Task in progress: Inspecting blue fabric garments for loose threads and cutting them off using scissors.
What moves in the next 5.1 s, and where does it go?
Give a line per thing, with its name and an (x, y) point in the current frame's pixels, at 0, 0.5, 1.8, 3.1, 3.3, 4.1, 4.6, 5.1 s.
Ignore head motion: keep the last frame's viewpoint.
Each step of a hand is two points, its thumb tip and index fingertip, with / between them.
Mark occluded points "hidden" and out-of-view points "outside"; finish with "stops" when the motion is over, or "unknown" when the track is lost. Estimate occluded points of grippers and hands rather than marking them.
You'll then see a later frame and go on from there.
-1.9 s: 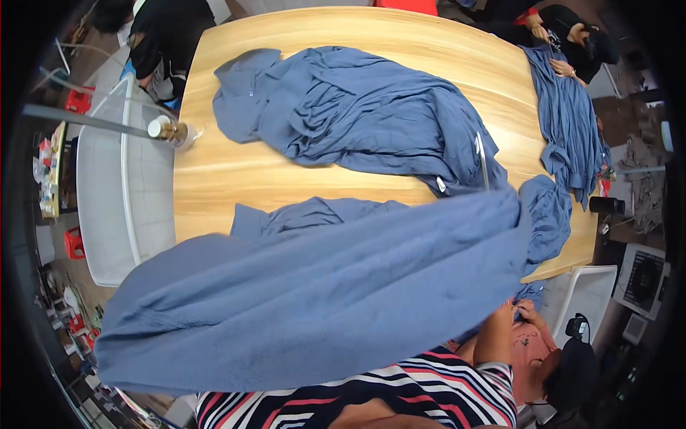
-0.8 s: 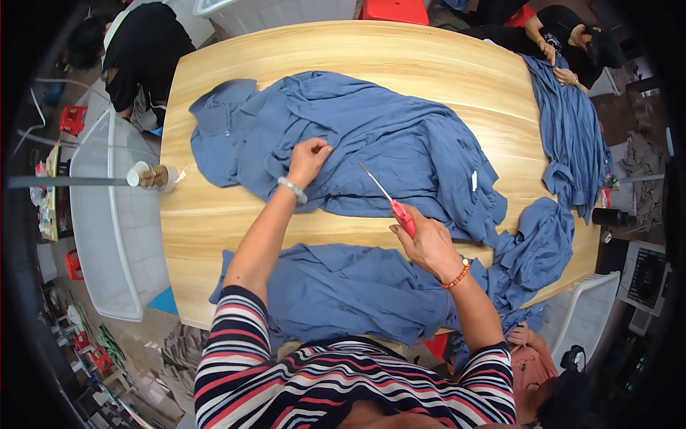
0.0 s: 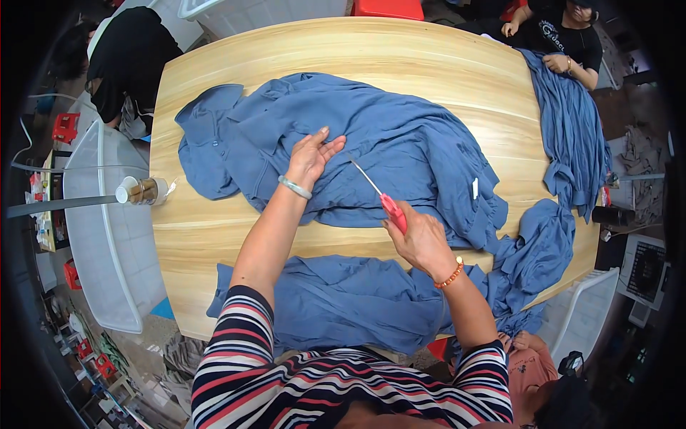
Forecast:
red-handled air blow gun: (391, 209) (372, 209) (408, 242) (433, 343) (469, 335) (348, 239) (389, 221) (356, 210)
blue polo shirt: (370, 145) (369, 142) (358, 150) (342, 304) stops
left hand: (325, 128)/(325, 133) (300, 124)/(311, 127) (251, 149)/(235, 143) (275, 239)/(270, 221) (327, 180)/(324, 158) (310, 169)/(303, 165) (305, 136)/(305, 133) (302, 148)/(299, 147)
right hand: (387, 223)/(395, 205) (370, 223)/(376, 203) (402, 254)/(406, 233) (431, 360)/(435, 335) (465, 350)/(471, 325) (355, 250)/(354, 231) (386, 234)/(390, 211) (357, 224)/(365, 207)

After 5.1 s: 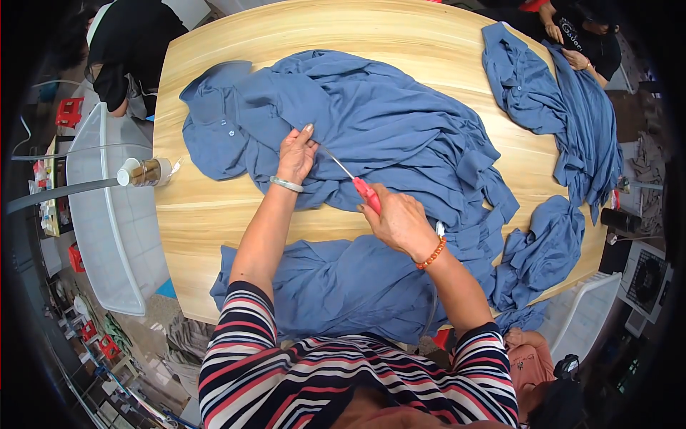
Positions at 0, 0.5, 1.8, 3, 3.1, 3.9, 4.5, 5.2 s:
red-handled air blow gun: (366, 193) (371, 198) (358, 206) (425, 184) (440, 187) (428, 331) (423, 262) (400, 235)
blue polo shirt: (370, 129) (368, 125) (359, 129) (306, 323) (305, 322) (336, 291) stops
blue polo shirt: hidden hidden hidden (332, 145) (332, 145) (332, 145) (332, 136) (337, 129)
left hand: (310, 127)/(308, 126) (303, 120)/(300, 123) (288, 126)/(293, 133) (242, 400)/(240, 383) (228, 395)/(223, 377) (248, 249)/(236, 238) (201, 164)/(205, 171) (282, 116)/(287, 118)
right hand: (366, 208)/(375, 190) (369, 213)/(375, 188) (360, 218)/(363, 194) (428, 200)/(433, 184) (440, 213)/(445, 196) (429, 344)/(427, 320) (422, 274)/(421, 247) (396, 249)/(395, 218)

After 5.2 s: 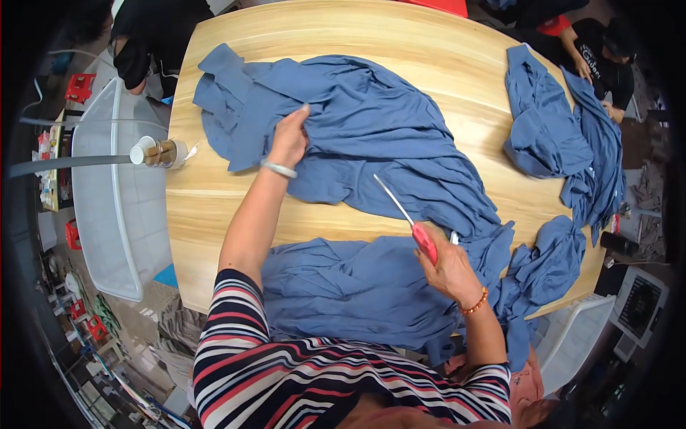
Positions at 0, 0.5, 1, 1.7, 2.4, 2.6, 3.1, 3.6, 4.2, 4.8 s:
red-handled air blow gun: (422, 240) (371, 193) (393, 218) (364, 240) (367, 250) hidden hidden hidden (457, 358) (466, 312)
blue polo shirt: (370, 131) (367, 131) (368, 134) (358, 143) (364, 161) (378, 261) (419, 295) (502, 339) hidden hidden
blue polo shirt: (222, 102) (222, 102) (222, 102) (222, 102) (222, 102) (222, 102) (222, 102) (222, 102) (222, 102) (289, 139)
left hand: (312, 112)/(316, 114) (325, 136)/(325, 134) (311, 172)/(304, 160) (306, 172)/(307, 169) (318, 199)/(319, 197) (285, 374)/(303, 366) (380, 304)/(370, 233) (366, 416)/(396, 388) (274, 292)/(268, 265) (399, 170)/(390, 140)
right hand: (418, 253)/(419, 224) (373, 209)/(382, 195) (389, 232)/(393, 208) (368, 253)/(371, 227) (369, 266)/(372, 245) (366, 243)/(373, 219) (433, 271)/(443, 245) (539, 331)/(550, 313) (451, 374)/(452, 351) (454, 324)/(463, 301)

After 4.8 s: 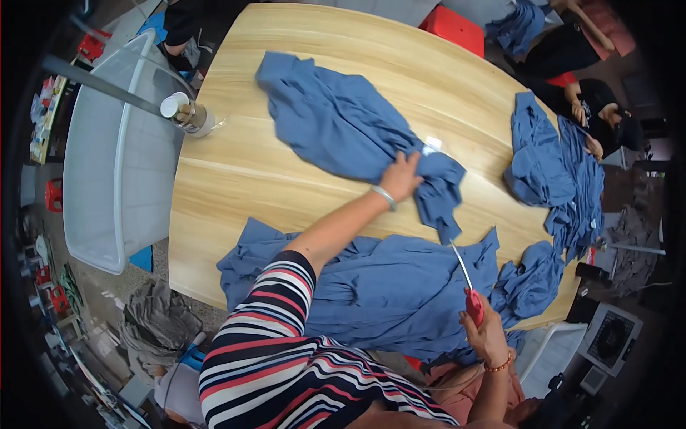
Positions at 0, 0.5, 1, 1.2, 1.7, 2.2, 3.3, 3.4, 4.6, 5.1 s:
red-handled air blow gun: (473, 305) (435, 257) (420, 247) (418, 246) (400, 206) (401, 205) (411, 268) (404, 253) (430, 343) (432, 362)
blue polo shirt: (348, 127) (391, 168) (379, 164) (380, 161) (375, 159) (379, 158) (406, 162) (426, 172) (400, 289) (400, 288)
left hand: (416, 180)/(412, 152) (362, 207)/(370, 187) (331, 202)/(330, 186) (343, 196)/(342, 175) (370, 194)/(375, 165) (370, 191)/(375, 163) (361, 154)/(364, 146) (414, 190)/(429, 175) (321, 301)/(316, 265) (322, 308)/(312, 268)
right hand: (463, 315)/(470, 295) (428, 267)/(436, 250) (415, 257)/(420, 239) (414, 255)/(419, 238) (395, 216)/(404, 206) (395, 219)/(406, 212) (410, 279)/(418, 272) (402, 269)/(405, 260) (426, 341)/(434, 336) (423, 340)/(431, 331)

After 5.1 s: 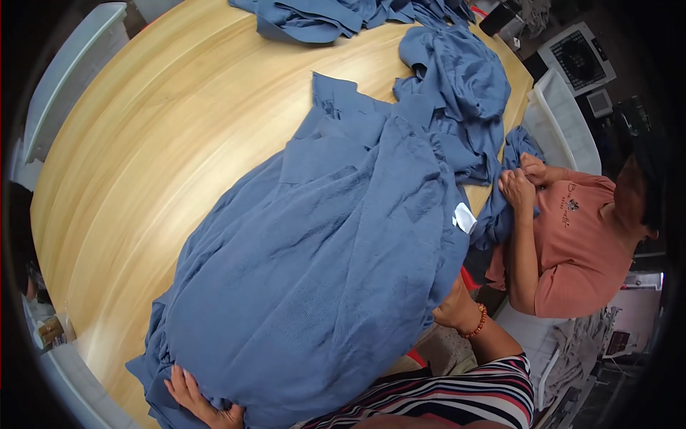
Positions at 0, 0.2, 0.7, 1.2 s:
red-handled air blow gun: (469, 300) (481, 303) (508, 311) (456, 359)
blue polo shirt: (316, 273) (304, 271) (227, 309) (227, 309)
left hand: (240, 399)/(184, 369) (242, 393)/(184, 369) outside outside
right hand: (423, 293)/(415, 275) (418, 285)/(409, 264) (495, 314)/(492, 290) (477, 347)/(462, 353)

